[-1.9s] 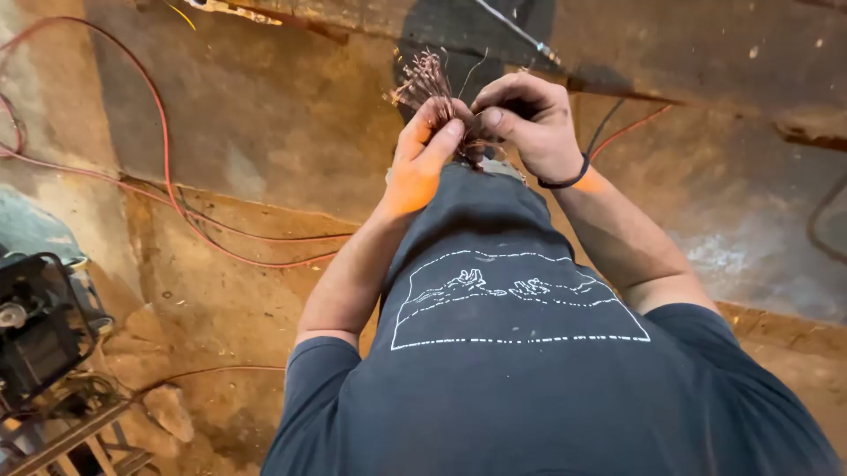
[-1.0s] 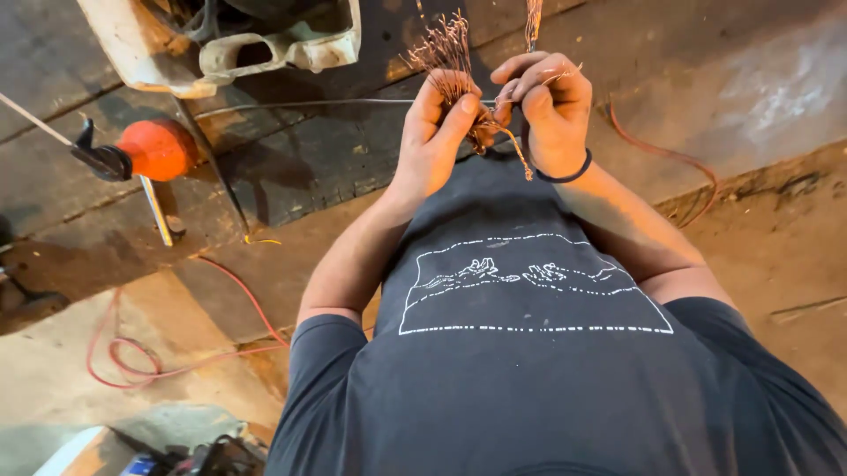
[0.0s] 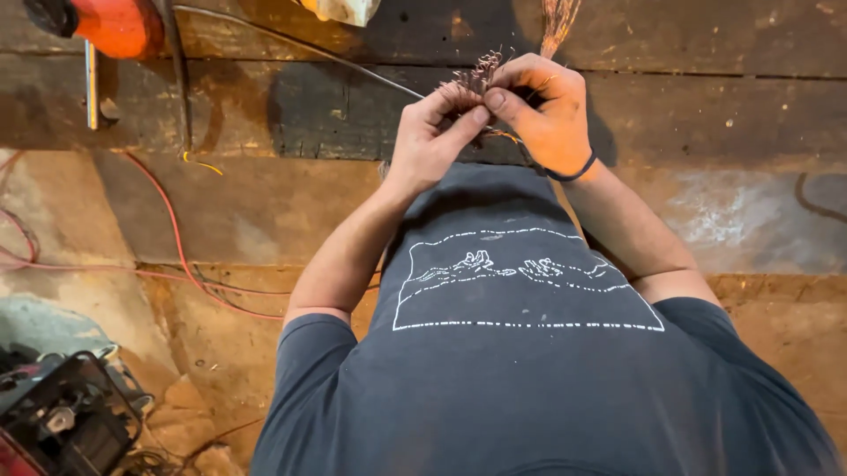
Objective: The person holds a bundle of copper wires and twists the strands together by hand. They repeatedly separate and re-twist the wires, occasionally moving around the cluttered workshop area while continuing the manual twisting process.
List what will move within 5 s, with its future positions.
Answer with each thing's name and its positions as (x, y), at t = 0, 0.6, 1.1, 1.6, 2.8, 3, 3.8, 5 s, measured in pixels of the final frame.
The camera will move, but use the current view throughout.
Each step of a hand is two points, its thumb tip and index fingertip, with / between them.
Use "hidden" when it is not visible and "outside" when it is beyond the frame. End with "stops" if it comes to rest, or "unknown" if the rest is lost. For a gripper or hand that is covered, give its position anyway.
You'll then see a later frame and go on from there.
left hand: (482, 117)/(485, 109) (465, 108)/(467, 102) (465, 110)/(471, 105) (466, 111)/(470, 103) (471, 113)/(472, 111) stops
right hand: (495, 100)/(492, 91) (488, 90)/(490, 90) (488, 91)/(485, 79) (488, 91)/(482, 73) (496, 92)/(492, 89) (499, 90)/(494, 86) (498, 90)/(491, 86) (486, 98)/(484, 88)

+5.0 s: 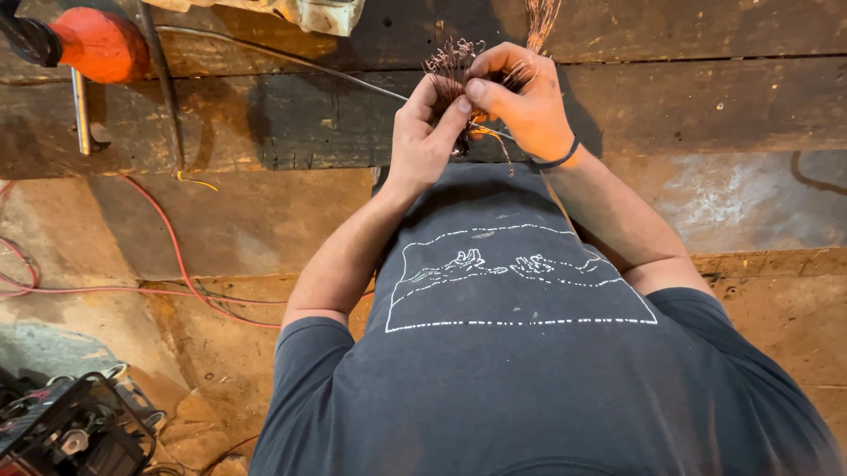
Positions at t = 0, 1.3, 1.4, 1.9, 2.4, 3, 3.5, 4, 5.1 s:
bundle of copper wires: (464, 99) (461, 110) (461, 108) (451, 111) (428, 105) (475, 130) (460, 136) (453, 137) (448, 116)
left hand: (465, 105)/(466, 101) (458, 91)/(475, 94) (455, 89)/(471, 94) (436, 73)/(450, 108) (446, 91)/(440, 73) (479, 142)/(481, 125) (476, 139)/(480, 122) (475, 130)/(491, 127) (479, 113)/(476, 103)
right hand: (476, 90)/(474, 80) (495, 83)/(485, 93) (508, 79)/(491, 98) (510, 95)/(482, 102) (660, 2)/(634, 40) (506, 139)/(507, 165) (496, 134)/(498, 146) (518, 135)/(529, 180) (522, 133)/(516, 164)

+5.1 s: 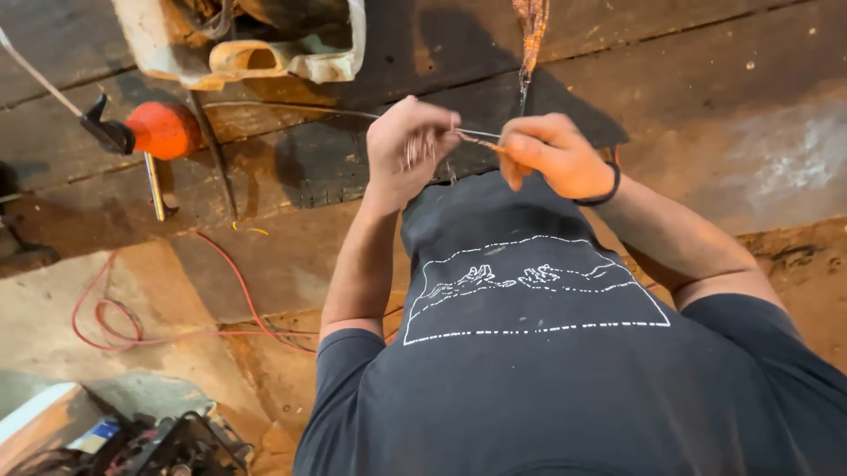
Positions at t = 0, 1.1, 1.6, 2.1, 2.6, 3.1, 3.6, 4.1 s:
bundle of copper wires: (437, 138) (441, 129) (444, 132) (446, 130) (444, 130) (446, 131) (449, 131) (455, 127)
left hand: (463, 132)/(460, 122) (449, 122)/(449, 113) (449, 127)/(446, 114) (451, 126)/(453, 109) (447, 124)/(446, 115) (449, 125)/(449, 114) (452, 123)/(456, 123) (463, 128)/(466, 118)
right hand: (510, 143)/(511, 173) (457, 115)/(466, 111) (459, 115)/(467, 112) (465, 114)/(466, 108) (470, 114)/(471, 109) (493, 102)/(490, 103) (480, 96)/(482, 108) (468, 113)/(464, 109)

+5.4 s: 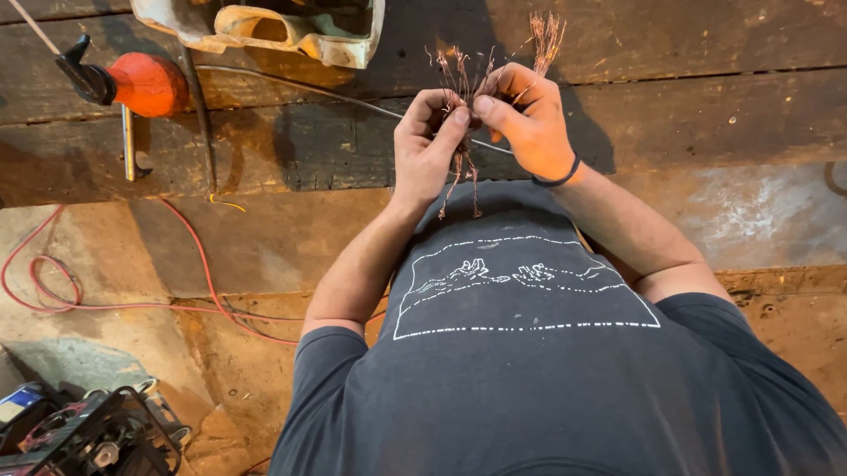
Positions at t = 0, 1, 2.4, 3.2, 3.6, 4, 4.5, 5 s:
bundle of copper wires: (464, 122) (462, 120) (468, 120) (459, 97) (487, 82) (490, 97) (492, 103) (494, 106)
left hand: (462, 117)/(461, 107) (456, 113)/(450, 102) (464, 114)/(465, 97) (464, 94)/(470, 91) (475, 81)/(494, 80) (478, 106)/(482, 89) (469, 99)/(476, 98) (474, 116)/(482, 105)
right hand: (483, 106)/(484, 101) (481, 101)/(476, 91) (483, 93)/(482, 93) (499, 103)/(542, 47) (517, 41)/(487, 53) (522, 103)/(529, 117) (574, 57)/(575, 112) (559, 77)/(577, 122)

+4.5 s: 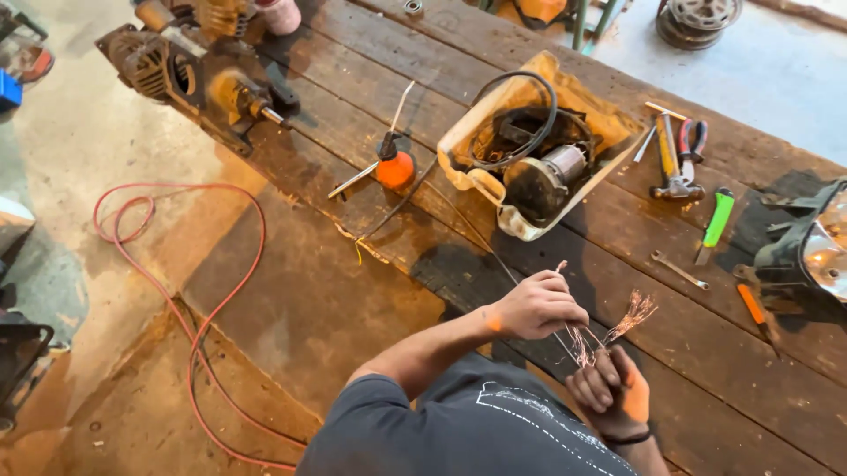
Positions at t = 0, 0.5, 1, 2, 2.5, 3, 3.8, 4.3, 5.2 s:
bundle of copper wires: (576, 333) (577, 335) (580, 346) (565, 338) (553, 329) (535, 309) (525, 353) (523, 354) (522, 365)
left hand: (574, 319)/(582, 319) (571, 329)/(582, 325) (574, 334)/(586, 332) (583, 340)/(587, 345) (567, 329)/(572, 334) (555, 292)/(554, 304) (522, 365)/(524, 358) (523, 362)/(526, 358) (516, 376)/(551, 342)
right hand: (623, 346)/(613, 373) (611, 349)/(613, 379) (611, 365)/(602, 383) (596, 373)/(580, 394) (591, 366)/(579, 374) (518, 351)/(518, 360) (532, 351)/(535, 354) (546, 358)/(543, 354) (564, 372)/(559, 349)

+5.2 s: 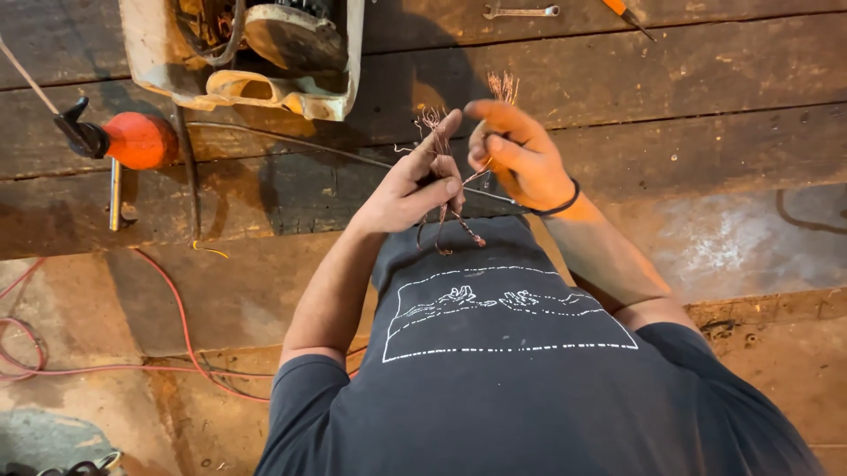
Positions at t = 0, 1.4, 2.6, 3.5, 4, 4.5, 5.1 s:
bundle of copper wires: (450, 172) (429, 163) (441, 169) (439, 169) (428, 157) (423, 162) (431, 174)
left hand: (455, 186)/(460, 118) (449, 167)/(437, 160) (440, 175)/(441, 128) (445, 174)/(423, 110) (440, 162)/(403, 100) (426, 175)/(427, 114) (436, 176)/(423, 109)
right hand: (496, 139)/(475, 116) (450, 151)/(441, 131) (454, 143)/(443, 136) (517, 85)/(473, 70) (455, 146)/(456, 137) (432, 155)/(431, 145) (439, 155)/(435, 153)

